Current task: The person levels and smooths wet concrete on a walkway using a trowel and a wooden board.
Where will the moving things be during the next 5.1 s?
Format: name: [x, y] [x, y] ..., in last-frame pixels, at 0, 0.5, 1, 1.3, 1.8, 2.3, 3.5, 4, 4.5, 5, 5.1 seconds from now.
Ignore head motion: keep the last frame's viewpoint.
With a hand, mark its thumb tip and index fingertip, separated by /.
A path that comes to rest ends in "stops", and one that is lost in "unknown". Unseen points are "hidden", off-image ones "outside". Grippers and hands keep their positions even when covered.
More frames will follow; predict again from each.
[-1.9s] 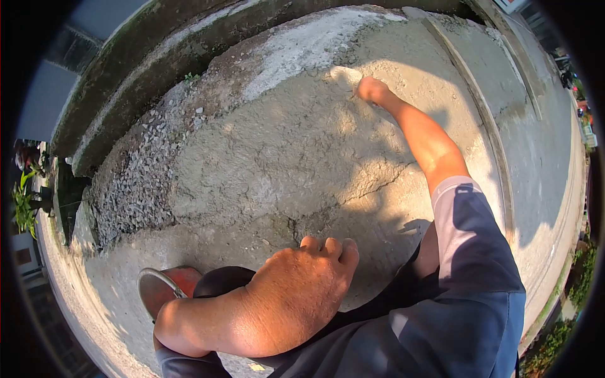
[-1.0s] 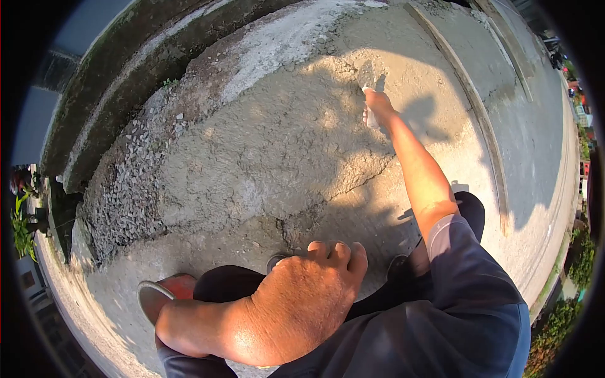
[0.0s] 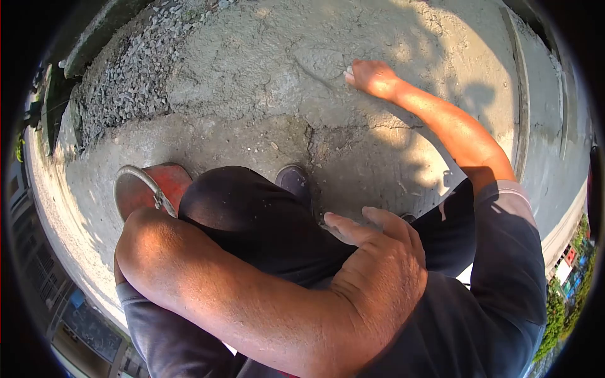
metal trowel with pale handle: [333, 69] [308, 60] [285, 78] [280, 24] [376, 10] [431, 75] [440, 44] [426, 42] [368, 21] [290, 38] [291, 14]
left hand: [378, 274]/[388, 231] [361, 290]/[373, 251] [350, 294]/[363, 248] [343, 268]/[346, 226] [342, 249]/[372, 201] [393, 240]/[423, 200] [384, 240]/[425, 194] [365, 216]/[403, 164] [348, 221]/[377, 173] [332, 234]/[343, 192] [330, 229]/[339, 191]
right hand: [345, 71]/[358, 69] [324, 71]/[335, 63] [305, 83]/[320, 73] [293, 22]/[306, 21] [384, 21]/[396, 26] [437, 91]/[448, 88] [431, 44]/[426, 52] [415, 46]/[413, 57] [368, 21]/[374, 31] [299, 41]/[312, 39] [300, 24]/[313, 26]

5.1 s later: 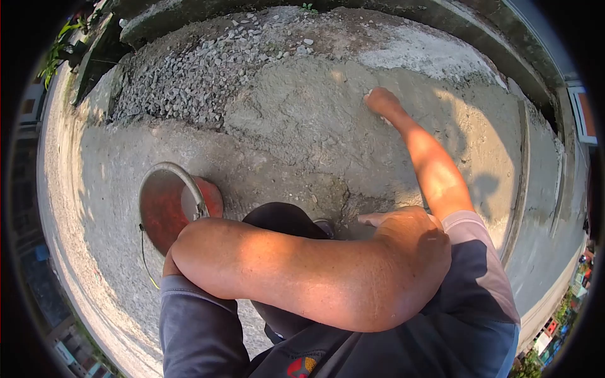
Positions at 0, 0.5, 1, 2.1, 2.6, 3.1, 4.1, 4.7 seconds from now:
metal trowel with pale handle: [360, 87] [349, 79] [350, 99] [485, 209] [483, 206] [483, 232] [542, 317] [538, 269]
red plastic bucket: [179, 203] [179, 203] [179, 203] [183, 195] [208, 119] [329, 55] [533, 294] [558, 271]
left hand: [403, 268]/[409, 244] [397, 248]/[406, 223] [209, 203]/[201, 174] [204, 244]/[215, 237] [212, 198]/[223, 193] [316, 101]/[315, 95] [529, 302]/[525, 305] [551, 268]/[548, 266]
right hand: [366, 100]/[373, 103] [339, 85]/[342, 96] [352, 117]/[360, 122] [481, 221]/[482, 225] [476, 226]/[478, 229] [476, 247]/[478, 251] [544, 353]/[542, 350] [545, 290]/[546, 287]

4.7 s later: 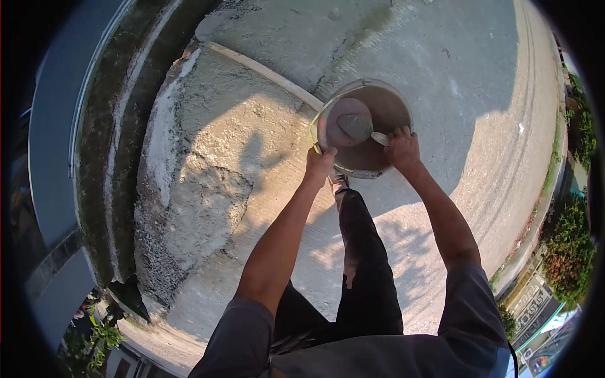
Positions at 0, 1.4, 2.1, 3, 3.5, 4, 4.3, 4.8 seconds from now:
metal trowel with pale handle: [363, 130] [357, 96] hidden hidden hidden hidden hidden hidden
red plastic bucket: [362, 129] [376, 83] stops
long wooden board: [301, 93] [297, 134] [315, 280] [313, 280] [315, 250] [301, 249] [296, 250] [292, 248]
left hand: [336, 149]/[333, 149] [280, 188]/[268, 172] [290, 266]/[298, 258] [298, 274]/[305, 271] [307, 251]/[311, 246] [292, 253]/[292, 245] [291, 254]/[290, 246] [283, 252]/[282, 245]
right hand: [388, 148]/[392, 138] [344, 185]/[351, 177] [339, 315]/[345, 314] [332, 304]/[339, 302] [340, 279]/[347, 276] [332, 274]/[337, 269] [329, 275]/[334, 272] [323, 274]/[328, 271]

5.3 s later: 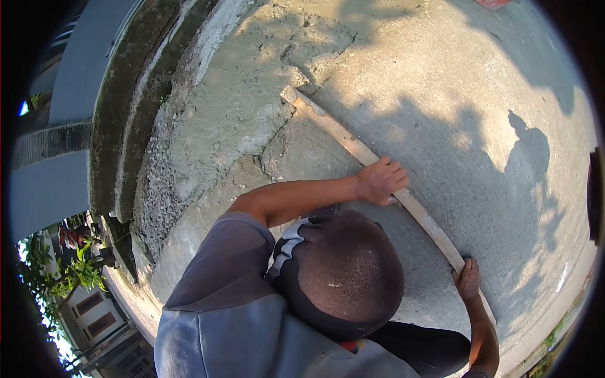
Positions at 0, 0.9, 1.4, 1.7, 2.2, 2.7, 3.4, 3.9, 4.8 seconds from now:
long wooden board: [405, 197] [391, 183] [376, 180] [368, 174] [351, 160] [420, 209] [406, 204] [376, 162] [371, 156]
left hand: [394, 202]/[399, 185] [378, 186]/[382, 166] [359, 182]/[362, 162] [355, 180]/[359, 162] [314, 146]/[312, 126] [416, 214]/[420, 202] [399, 209]/[404, 194] [347, 146]/[348, 127] [341, 140]/[342, 120]
right hand: [454, 271]/[464, 263] [447, 260]/[457, 249] [441, 253]/[451, 242] [438, 253]/[447, 240] [409, 223]/[418, 211] [466, 280]/[476, 272] [459, 274]/[470, 265] [425, 232]/[436, 224] [426, 229]/[437, 220]

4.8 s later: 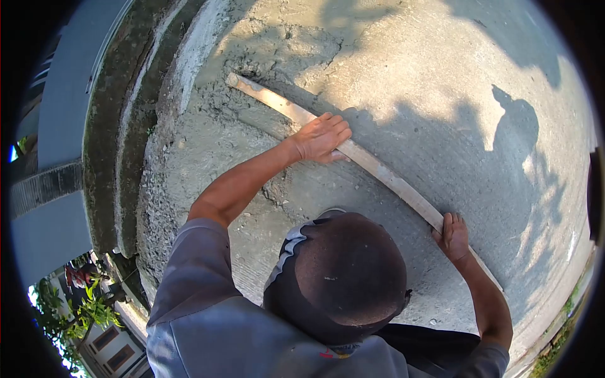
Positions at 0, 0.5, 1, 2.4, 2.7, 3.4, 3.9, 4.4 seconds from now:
long wooden board: [375, 168] [424, 193] [410, 190] [447, 163] [415, 176] [427, 182] [417, 179] [396, 172]
left hand: [343, 157]/[342, 136] [417, 201]/[421, 181] [401, 195]/[407, 180] [433, 160]/[438, 132] [402, 174]/[406, 146] [414, 177]/[417, 151] [402, 175]/[405, 149] [378, 162]/[376, 135]
right hand: [437, 231]/[447, 221] [471, 264]/[480, 257] [461, 268]/[471, 260] [456, 254]/[467, 249] [444, 261]/[456, 253] [452, 261]/[462, 254] [449, 255]/[460, 249] [435, 249]/[446, 240]

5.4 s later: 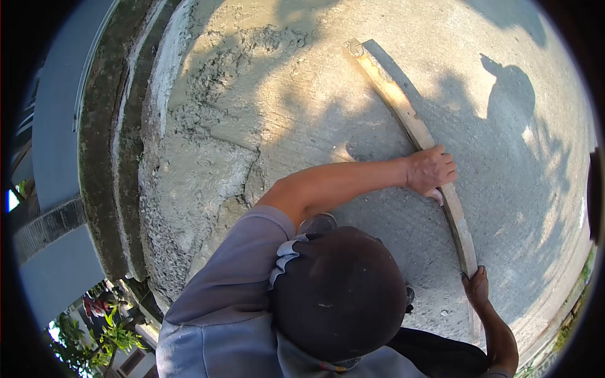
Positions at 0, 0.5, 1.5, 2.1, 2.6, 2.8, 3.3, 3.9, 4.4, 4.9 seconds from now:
long wooden board: [446, 187] [358, 156] [363, 142] [369, 157] [424, 185] [416, 165] [355, 156] [329, 157] [340, 151] [344, 155]
left hand: [439, 201]/[443, 176] [334, 150]/[331, 120] [337, 141]/[326, 112] [347, 161]/[339, 135] [418, 204]/[419, 181] [407, 181]/[406, 154] [333, 161]/[325, 133] [287, 154]/[276, 128] [296, 144]/[293, 118] [311, 153]/[309, 125]
right hand: [465, 275]/[475, 269] [418, 239]/[428, 229] [430, 214]/[443, 205] [446, 224]/[457, 213] [472, 265]/[483, 257] [466, 253]/[477, 245] [434, 227]/[443, 216] [403, 210]/[414, 198] [411, 210]/[422, 199] [420, 220]/[431, 209]

